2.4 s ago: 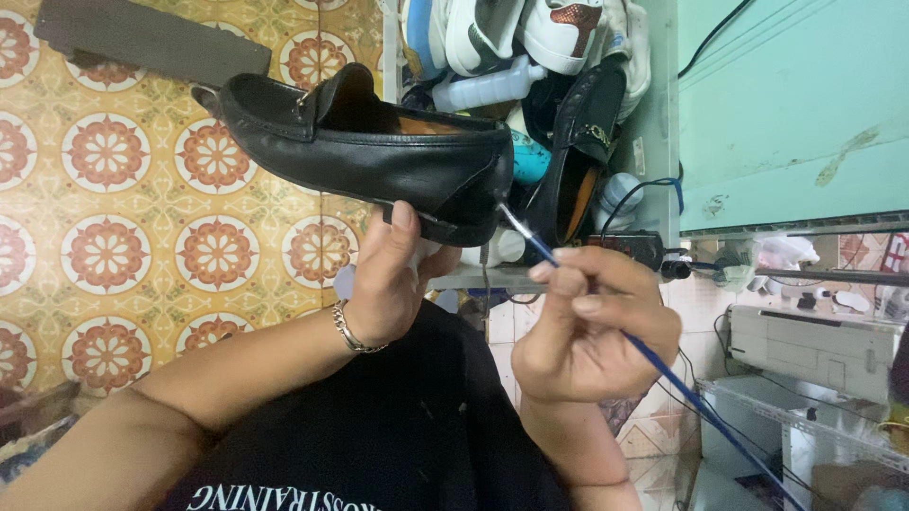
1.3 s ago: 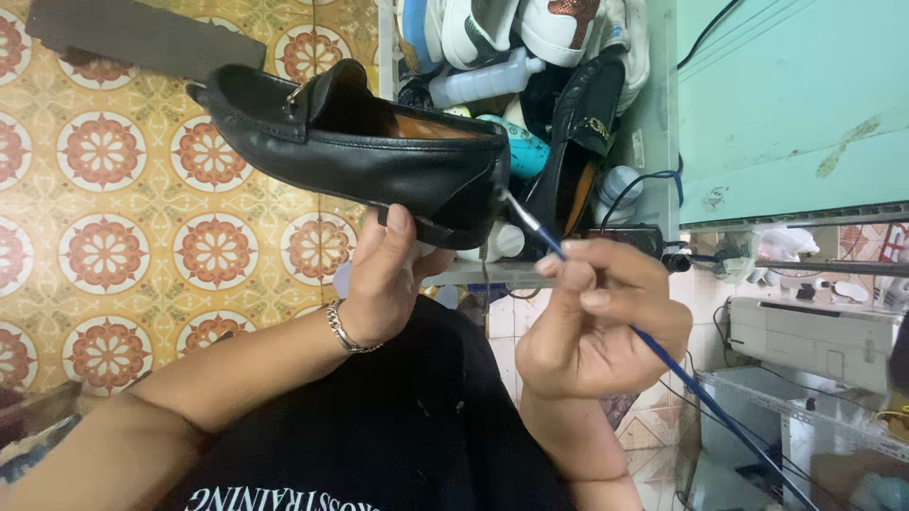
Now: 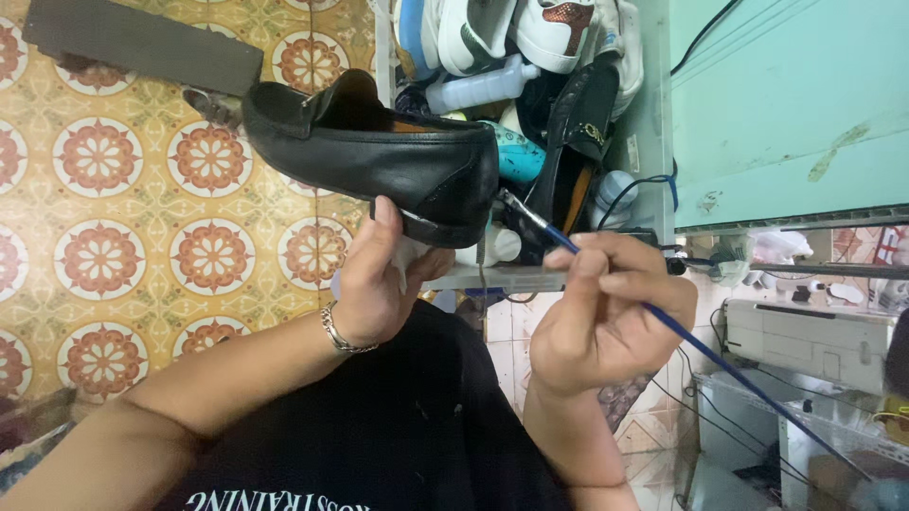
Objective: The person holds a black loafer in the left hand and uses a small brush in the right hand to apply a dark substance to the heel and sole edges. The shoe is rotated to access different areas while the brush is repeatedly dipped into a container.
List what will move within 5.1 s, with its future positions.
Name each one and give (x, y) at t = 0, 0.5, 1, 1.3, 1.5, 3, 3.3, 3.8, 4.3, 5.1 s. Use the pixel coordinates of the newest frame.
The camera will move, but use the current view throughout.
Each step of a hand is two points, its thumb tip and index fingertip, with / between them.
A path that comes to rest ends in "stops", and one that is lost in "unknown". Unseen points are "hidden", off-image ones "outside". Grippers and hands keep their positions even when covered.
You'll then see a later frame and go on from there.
black leather loafer: (381, 156) (383, 155) (355, 155) (353, 155) (359, 154) (384, 138) (458, 145) (502, 152) (475, 159) (493, 172)
thin blue paintbrush: (679, 329) (660, 330) (613, 356) (604, 355) (610, 352) (807, 361) (807, 365) (770, 311) (783, 320) (719, 378)
white tissue: (408, 258) (405, 260) (422, 249) (420, 249) (425, 251) (377, 257) (411, 258) (471, 258) (433, 253) (458, 257)
left hand: (387, 202)/(411, 243) (387, 198)/(436, 228) (400, 209)/(406, 173) (401, 207)/(414, 191) (405, 210)/(417, 185) (339, 183)/(428, 171) (428, 200)/(480, 170) (481, 185)/(536, 182) (420, 162)/(520, 181) (443, 176)/(514, 211)
right hand: (596, 252)/(617, 282) (571, 262)/(595, 283) (542, 280)/(563, 312) (535, 280)/(555, 309) (517, 270)/(535, 304) (766, 298)/(774, 316) (743, 293)/(748, 299) (711, 265)/(714, 266) (720, 266)/(724, 274) (677, 323)/(696, 350)

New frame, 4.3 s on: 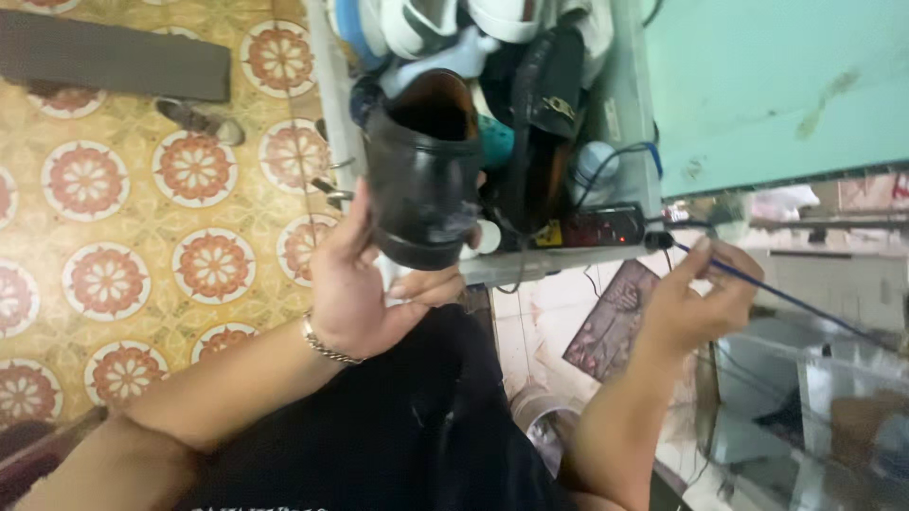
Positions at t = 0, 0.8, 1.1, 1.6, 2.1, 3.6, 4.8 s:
black leather loafer: (423, 170) (445, 183) (440, 191) (431, 191) (429, 198) (423, 208) (417, 202)
thin blue paintbrush: (781, 294) (698, 389) (675, 386) (675, 394) (658, 413) (678, 401) (670, 375)
white tissue: (391, 277) (420, 276) (416, 284) (406, 285) (404, 293) (393, 308) (384, 304)
left hand: (364, 182)/(476, 187) (394, 191)/(471, 222) (390, 201)/(466, 249) (377, 201)/(436, 261) (377, 208)/(459, 257) (366, 214)/(431, 265) (357, 209)/(487, 215)
right hand: (712, 240)/(717, 248) (650, 333)/(674, 358) (588, 299)/(619, 334) (600, 303)/(627, 339) (574, 328)/(608, 360) (593, 306)/(618, 347) (598, 292)/(616, 331)

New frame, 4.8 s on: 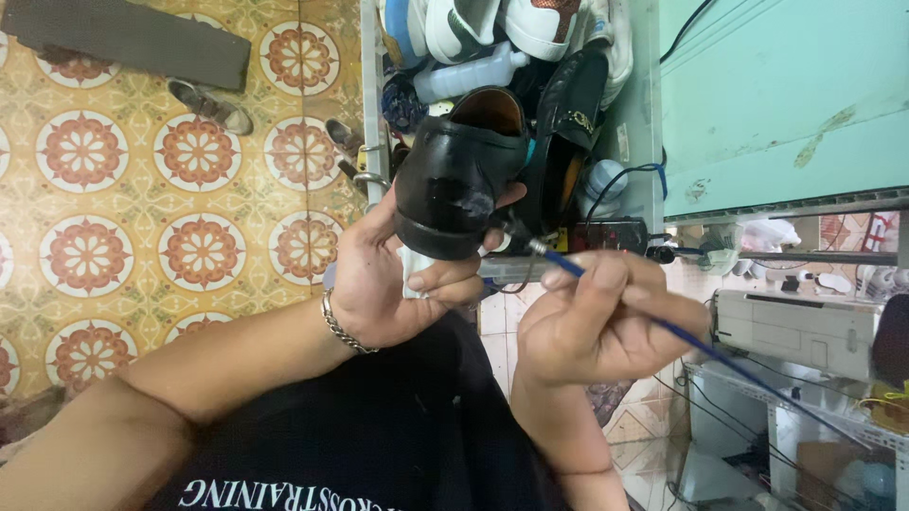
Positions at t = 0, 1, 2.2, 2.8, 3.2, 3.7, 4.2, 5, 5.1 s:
thin blue paintbrush: (687, 338) (674, 330) (648, 350) (644, 335) (650, 329) (649, 328) (662, 323) (613, 370) (639, 353)
white tissue: (413, 267) (400, 287) (391, 284) (390, 283) (391, 278) (396, 278) (400, 274) stops
left hand: (402, 172)/(519, 194) (408, 204)/(514, 215) (406, 210)/(508, 211) (406, 214)/(509, 214) (402, 215)/(507, 212) (410, 212)/(516, 211) (413, 196)/(519, 205) (385, 182)/(505, 190) (386, 183)/(501, 193)
right hand: (624, 262)/(640, 297) (607, 262)/(632, 300) (555, 282)/(588, 309) (554, 274)/(587, 298) (558, 267)/(590, 292) (562, 263)/(593, 289) (591, 261)/(623, 293) (540, 296)/(576, 336) (566, 274)/(595, 311)

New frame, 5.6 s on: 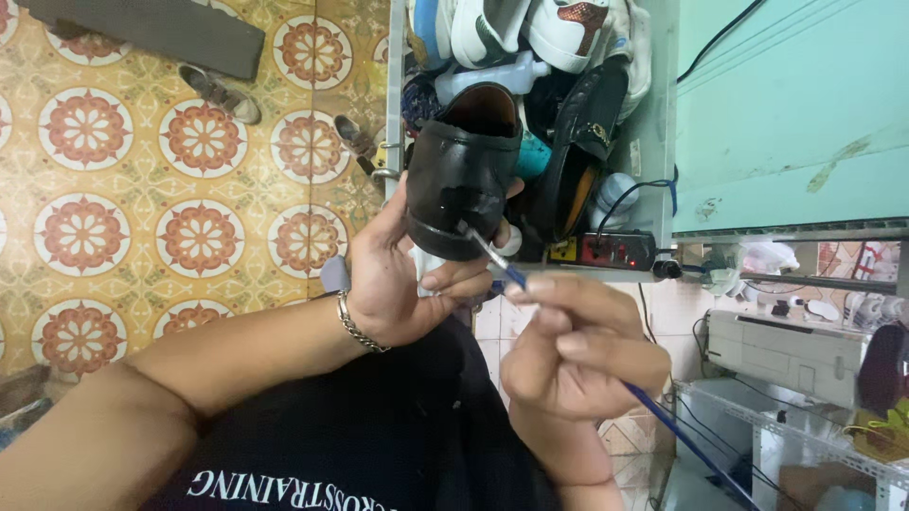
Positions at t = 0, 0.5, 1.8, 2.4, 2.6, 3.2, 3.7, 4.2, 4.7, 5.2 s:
black leather loafer: (463, 172) (458, 172) (460, 168) (461, 174) (461, 176) (465, 178) (467, 179) (470, 178) (476, 177) (482, 177)
thin blue paintbrush: (619, 380) (642, 361) (651, 363) (677, 355) (687, 355) (687, 364) (699, 356) (693, 347) (681, 342) (683, 347)
left hand: (406, 174)/(516, 188) (405, 171)/(510, 191) (404, 172)/(507, 185) (405, 178)/(512, 194) (406, 178)/(513, 197) (411, 182)/(519, 194) (410, 183)/(520, 201) (412, 181)/(525, 201) (430, 183)/(533, 205) (435, 193)/(537, 210)
right hand: (559, 303)/(587, 336) (585, 283)/(609, 318) (579, 282)/(607, 322) (591, 278)/(620, 309) (607, 276)/(634, 309) (607, 288)/(636, 316) (613, 280)/(641, 312) (606, 275)/(629, 306) (597, 270)/(627, 302) (603, 276)/(625, 306)

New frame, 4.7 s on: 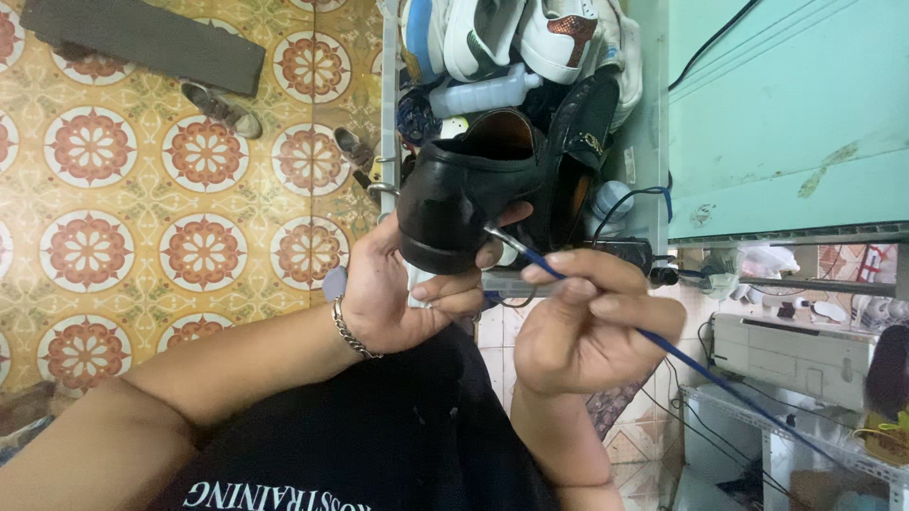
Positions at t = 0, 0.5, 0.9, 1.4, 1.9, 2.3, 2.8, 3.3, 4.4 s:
black leather loafer: (466, 187) (471, 187) (463, 186) (448, 175) (445, 173) (433, 163) (411, 157) (404, 160) (412, 161)
thin blue paintbrush: (668, 346) (670, 352) (690, 355) (655, 382) (650, 364) (641, 366) (633, 364) (618, 367) (694, 338)
white tissue: (418, 282) (418, 283) (420, 280) (418, 270) (418, 270) (417, 261) (413, 259) (413, 262) (416, 271)
left hand: (421, 194)/(523, 213) (425, 204)/(527, 218) (407, 188)/(516, 206) (393, 187)/(464, 226) (389, 187)/(478, 213) (383, 184)/(469, 236) (384, 196)/(431, 237) (381, 200)/(431, 245) (386, 207)/(433, 246)
right hand: (584, 277)/(614, 308) (590, 282)/(613, 312) (618, 288)/(639, 321) (580, 301)/(612, 334) (577, 279)/(603, 318) (584, 287)/(611, 328) (558, 283)/(588, 314) (545, 289)/(570, 317) (603, 244)/(634, 283)

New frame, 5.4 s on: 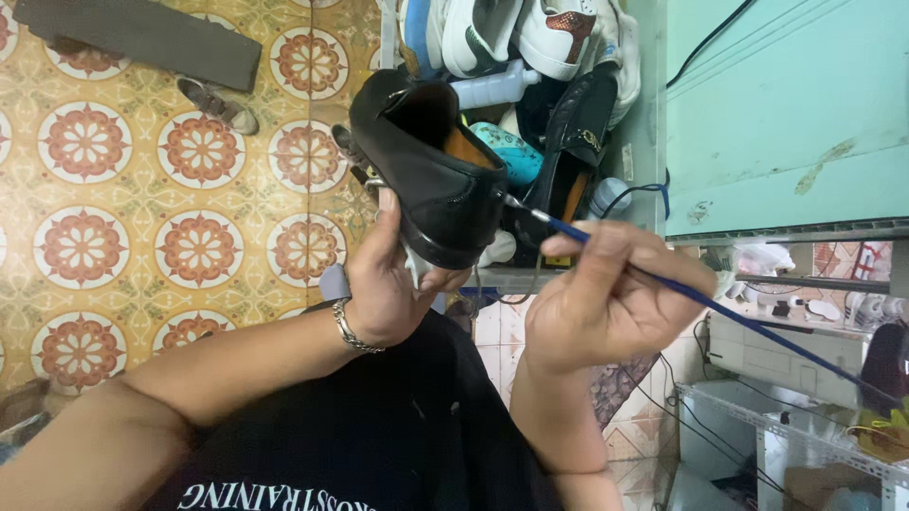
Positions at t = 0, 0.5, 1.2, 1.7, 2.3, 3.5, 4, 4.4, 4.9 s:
black leather loafer: (430, 168) (433, 167) (400, 157) (357, 130) (208, 204) (118, 221) (99, 213) (84, 205) (79, 200)
thin blue paintbrush: (707, 302) (701, 306) (688, 327) (673, 316) (387, 217) (131, 199) (110, 212) (112, 234) (109, 231)
white tissue: (416, 267) (414, 270) (378, 242) (351, 221) (235, 268) (145, 284) (142, 274) (135, 269) (149, 264)
left hand: (387, 193)/(447, 260) (385, 194)/(464, 233) (377, 194)/(440, 217) (308, 142)/(373, 186) (190, 236)/(243, 212) (98, 247)/(148, 226) (98, 241)/(150, 233) (94, 237)/(145, 241) (107, 236)/(154, 231)
right hand: (620, 229)/(643, 255) (617, 227)/(638, 262) (606, 230)/(629, 266) (601, 240)/(629, 265) (302, 205)/(343, 214) (73, 208)/(109, 226) (70, 196)/(89, 218) (61, 228)/(80, 248) (60, 223)/(73, 243)

